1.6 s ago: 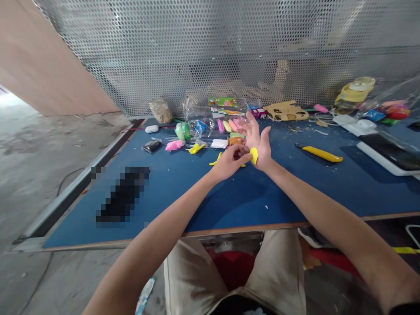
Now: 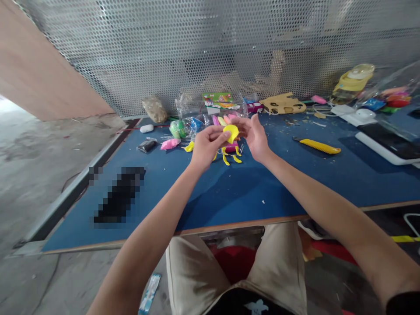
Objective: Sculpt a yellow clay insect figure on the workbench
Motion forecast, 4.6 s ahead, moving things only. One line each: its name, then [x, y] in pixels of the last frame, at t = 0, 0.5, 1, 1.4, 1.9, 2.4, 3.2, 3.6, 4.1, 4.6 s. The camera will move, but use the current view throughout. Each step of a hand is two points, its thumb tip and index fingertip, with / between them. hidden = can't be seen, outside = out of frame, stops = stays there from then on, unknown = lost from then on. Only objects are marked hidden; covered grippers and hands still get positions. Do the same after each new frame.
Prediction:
flattened yellow clay disc: [231, 133] [240, 121] [245, 124] [245, 128] [241, 125] [249, 118] [248, 117] [251, 115] [259, 114] [238, 130]
wire insect frame with yellow clay legs: [229, 157] [229, 157] [230, 154] [228, 154] [229, 155] [237, 158] [240, 156] [238, 152] [228, 144] [222, 140]
left hand: [232, 134]/[228, 131] [230, 144]/[226, 135] [232, 157]/[229, 148] [230, 158]/[228, 147] [231, 146]/[229, 154] [238, 153]/[240, 155] [241, 151]/[242, 152] [239, 146]/[240, 142] [232, 140]/[227, 134] [223, 135]/[221, 130]
right hand: [255, 115]/[230, 120] [242, 120]/[240, 120] [242, 121]/[242, 121] [240, 126]/[240, 125] [236, 124]/[236, 123] [249, 114]/[245, 114] [248, 115]/[243, 114] [251, 112]/[246, 112] [259, 111]/[257, 110] [236, 132]/[236, 130]

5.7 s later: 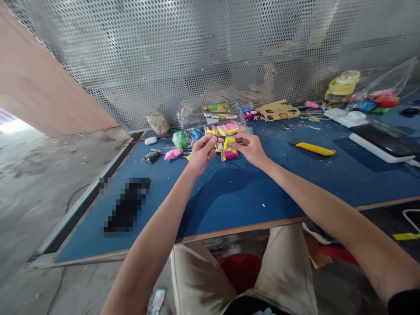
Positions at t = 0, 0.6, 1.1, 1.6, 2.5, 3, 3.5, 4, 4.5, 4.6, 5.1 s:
flattened yellow clay disc: [230, 143] [229, 142] [228, 144] [228, 143] [227, 143] [226, 151] [224, 151] [222, 150] [224, 146] stops
wire insect frame with yellow clay legs: [221, 144] [229, 150] [229, 151] [229, 150] [228, 151] [224, 156] [221, 159] [218, 159] [222, 158] [221, 158] [224, 154]
left hand: [218, 139]/[220, 138] [225, 142]/[225, 143] [225, 144]/[224, 148] [226, 145]/[223, 141] [224, 144]/[222, 141] [224, 146]/[224, 142] [222, 143]/[223, 141] [220, 142]/[224, 145] [226, 150]/[227, 153] [226, 149]/[224, 157] [224, 147]/[224, 150]

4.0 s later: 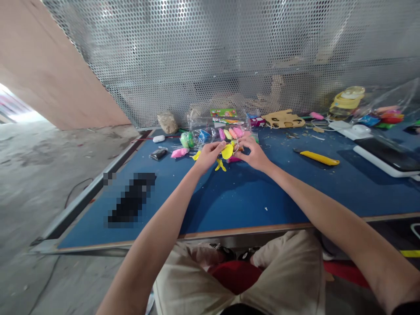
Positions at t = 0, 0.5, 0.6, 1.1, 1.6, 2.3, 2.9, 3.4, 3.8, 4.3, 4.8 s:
flattened yellow clay disc: [228, 151] [230, 148] [230, 148] [232, 147] [231, 145] [233, 148] [234, 146] [235, 145] [234, 146] [231, 144] [230, 143]
wire insect frame with yellow clay legs: [223, 160] [228, 159] [226, 159] [229, 156] [229, 149] [229, 156] [230, 155] [228, 156] [228, 157] [227, 154] [226, 153]
left hand: [227, 143]/[230, 147] [232, 152]/[233, 154] [232, 151]/[229, 158] [230, 149]/[230, 152] [227, 147]/[233, 142] [231, 149]/[233, 138] [227, 154]/[229, 151] [224, 158]/[230, 149] [228, 161]/[231, 153] [225, 152]/[229, 145] [224, 145]/[226, 141]
right hand: [233, 154]/[235, 152] [235, 148]/[237, 146] [233, 151]/[236, 148] [236, 149]/[237, 147] [234, 147]/[240, 144] [235, 145]/[237, 148] [238, 142]/[239, 146] [241, 142]/[242, 147] [240, 145]/[240, 149] [240, 144]/[241, 148] [237, 143]/[237, 146]

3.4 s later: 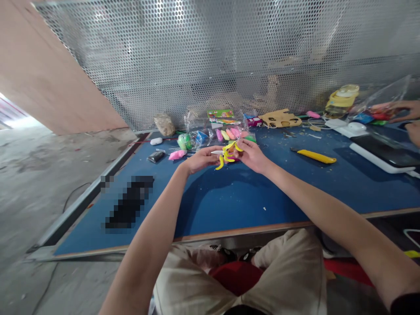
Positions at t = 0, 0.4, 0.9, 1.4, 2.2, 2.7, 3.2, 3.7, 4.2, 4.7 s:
flattened yellow clay disc: [232, 146] [231, 147] [228, 145] [227, 144] [228, 146] [225, 144] [225, 143] [227, 143] [227, 143] [212, 137]
wire insect frame with yellow clay legs: [226, 157] [225, 158] [225, 155] [223, 154] [225, 157] [223, 154] [224, 153] [227, 154] [227, 154] [212, 148]
left hand: [222, 159]/[227, 150] [226, 162]/[229, 154] [222, 153]/[226, 146] [221, 146]/[223, 142] [223, 142]/[226, 147] [228, 148]/[227, 147] [226, 145]/[225, 143] [228, 149]/[228, 145] [229, 150]/[228, 147] [214, 140]/[211, 141]
right hand: [238, 143]/[238, 147] [236, 145]/[237, 150] [237, 144]/[238, 148] [234, 144]/[234, 147] [235, 143]/[235, 147] [237, 140]/[235, 144] [230, 149]/[228, 154] [231, 150]/[231, 151] [231, 150]/[230, 150] [253, 136]/[255, 136]

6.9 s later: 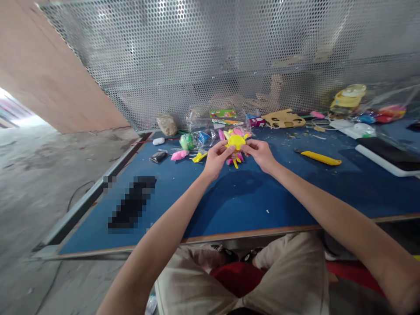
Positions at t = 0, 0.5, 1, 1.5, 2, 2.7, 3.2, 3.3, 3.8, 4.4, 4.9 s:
flattened yellow clay disc: [236, 142] [238, 143] [238, 144] [238, 144] [239, 142] [233, 143] [233, 146] [235, 147] [240, 147] [242, 150] [238, 156]
wire insect frame with yellow clay legs: [236, 152] [237, 153] [238, 153] [238, 153] [239, 152] [236, 154] [237, 155] [239, 154] [242, 153] [245, 154] [241, 162]
left hand: [235, 148]/[232, 143] [238, 150]/[235, 145] [235, 148]/[234, 144] [235, 148]/[233, 146] [227, 147]/[229, 142] [228, 141]/[228, 148] [230, 142]/[230, 153] [228, 142]/[229, 154] [233, 152]/[234, 150] [227, 151]/[231, 141] [233, 168]/[240, 161]
right hand: [241, 147]/[242, 150] [241, 145]/[242, 148] [241, 145]/[242, 147] [242, 145]/[242, 148] [246, 142]/[245, 147] [244, 142]/[243, 139] [240, 151]/[233, 147] [243, 149]/[237, 145] [243, 146]/[241, 147] [251, 148]/[240, 143] [243, 155]/[233, 152]

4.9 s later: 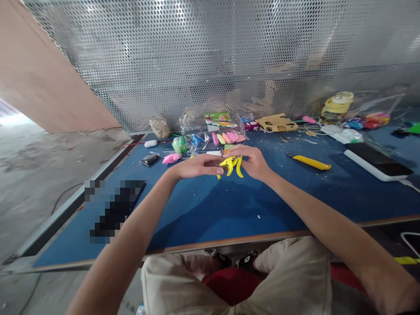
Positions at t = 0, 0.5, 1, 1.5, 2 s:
flattened yellow clay disc: [230, 162] [219, 176] [221, 190] [220, 178] [222, 180]
wire insect frame with yellow clay legs: [233, 167] [229, 177] [227, 192] [223, 180] [222, 180]
left hand: [224, 174]/[232, 166] [214, 186]/[215, 178] [214, 199]/[220, 185] [215, 190]/[216, 171] [216, 190]/[216, 172]
right hand: [235, 160]/[224, 158] [226, 168]/[214, 165] [230, 175]/[222, 178] [234, 186]/[226, 173] [233, 180]/[229, 174]

